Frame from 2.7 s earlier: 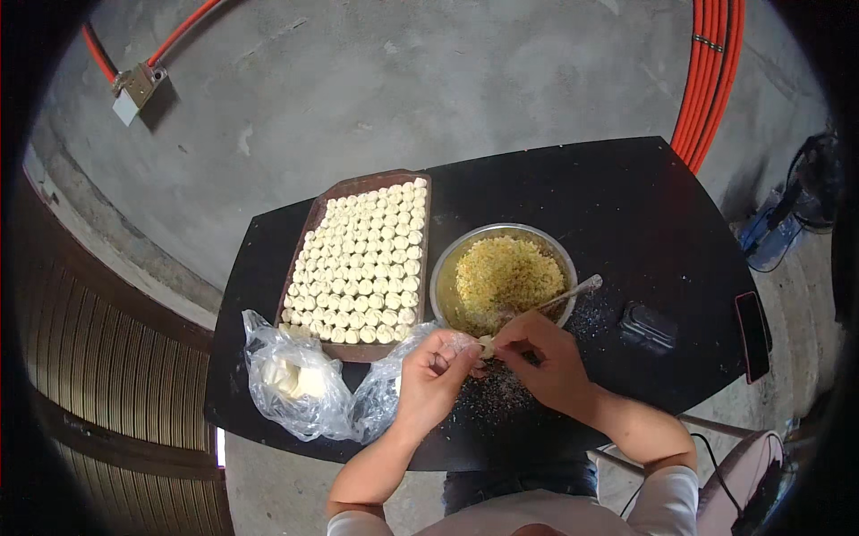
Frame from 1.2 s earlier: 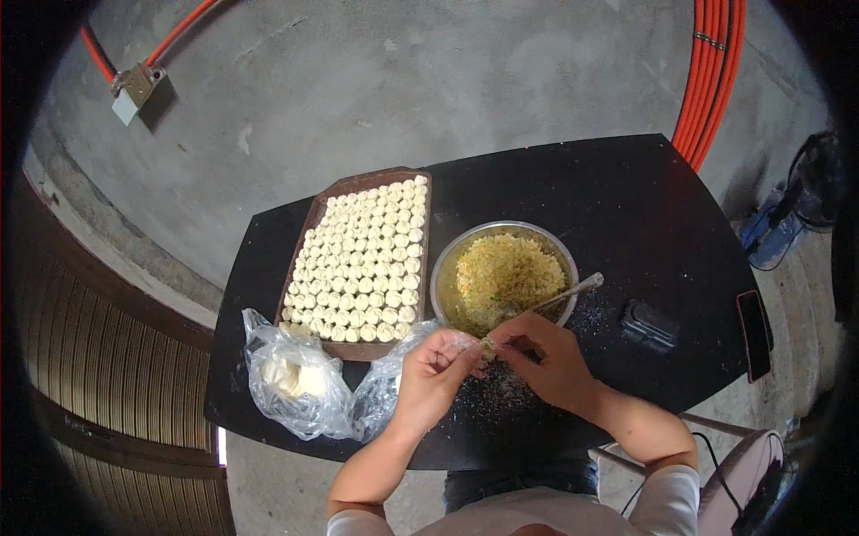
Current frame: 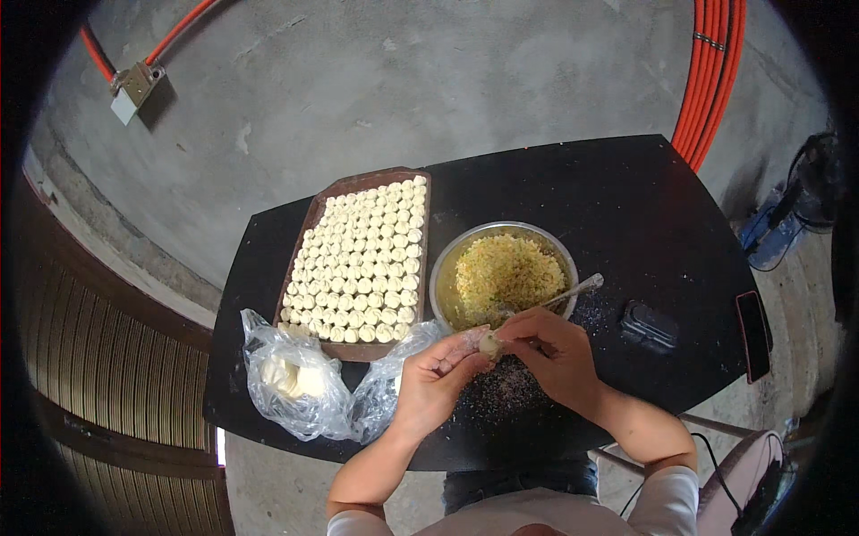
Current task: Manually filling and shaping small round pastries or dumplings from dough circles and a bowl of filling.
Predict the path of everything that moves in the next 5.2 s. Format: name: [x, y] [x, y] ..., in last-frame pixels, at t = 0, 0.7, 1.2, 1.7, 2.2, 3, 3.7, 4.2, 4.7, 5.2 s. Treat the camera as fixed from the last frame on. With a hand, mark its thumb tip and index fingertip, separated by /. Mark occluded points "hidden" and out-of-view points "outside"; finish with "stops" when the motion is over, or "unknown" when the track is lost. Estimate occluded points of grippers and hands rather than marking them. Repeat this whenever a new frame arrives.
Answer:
right hand: [509, 345]/[511, 337] [507, 351]/[502, 341] [511, 346]/[504, 332] [505, 358]/[499, 343] [510, 349]/[508, 339] [507, 358]/[500, 346] [509, 355]/[499, 346] [507, 366]/[495, 352] [508, 367]/[501, 357] [507, 363]/[498, 345]

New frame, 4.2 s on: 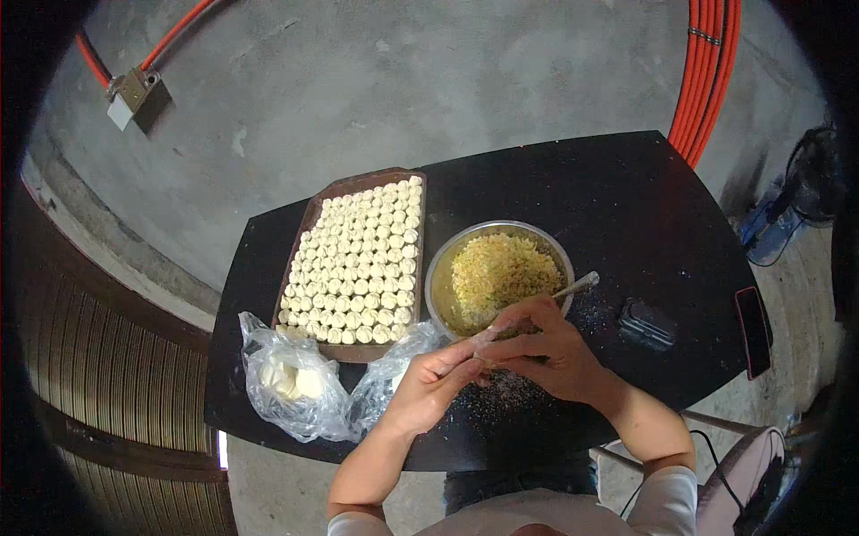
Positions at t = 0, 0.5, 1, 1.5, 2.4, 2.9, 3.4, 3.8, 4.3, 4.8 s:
left hand: [477, 365]/[491, 337] [476, 360]/[488, 332] [474, 361]/[484, 333] [476, 368]/[483, 335] [479, 370]/[480, 333] [486, 374]/[497, 356] [490, 381]/[502, 355] [483, 372]/[497, 352] [482, 371]/[496, 355] [462, 363]/[486, 369]
right hand: [503, 366]/[491, 352] [504, 367]/[496, 358] [503, 363]/[493, 345] [494, 380]/[482, 342] [491, 383]/[480, 345] [491, 381]/[493, 352] [494, 385]/[482, 353] [492, 378]/[487, 350] stops

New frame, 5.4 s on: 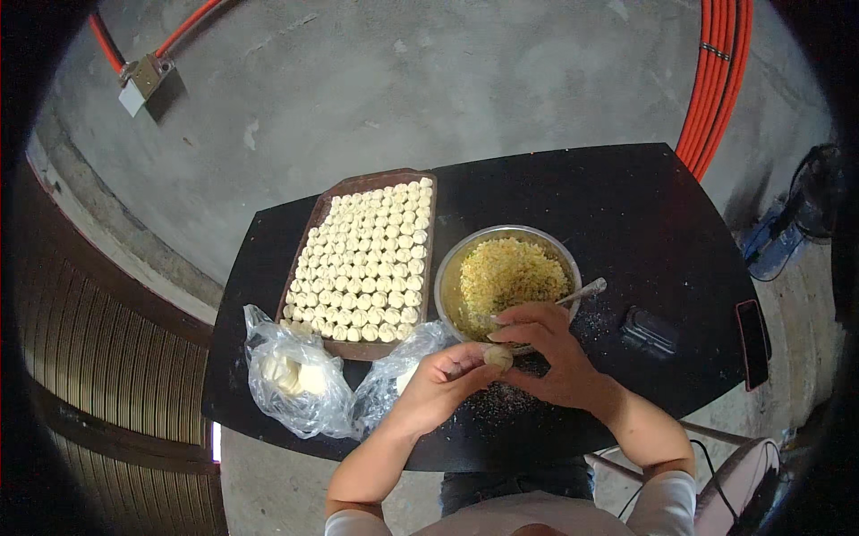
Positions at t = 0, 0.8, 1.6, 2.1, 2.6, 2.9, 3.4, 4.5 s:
small filled dumpling: [498, 358] [482, 344] [286, 259] hidden hidden hidden hidden hidden
left hand: [493, 370]/[504, 356] [497, 358]/[497, 335] [296, 262]/[292, 259] [318, 213]/[315, 211] [326, 221]/[326, 216] [323, 224]/[325, 218] [249, 214]/[254, 216] [397, 379]/[392, 373]
right hand: [504, 373]/[501, 343] [501, 372]/[503, 328] [553, 340]/[551, 335] [577, 329]/[574, 327] [582, 323]/[578, 320] [581, 327]/[577, 323] [555, 333]/[553, 332] [524, 375]/[517, 373]

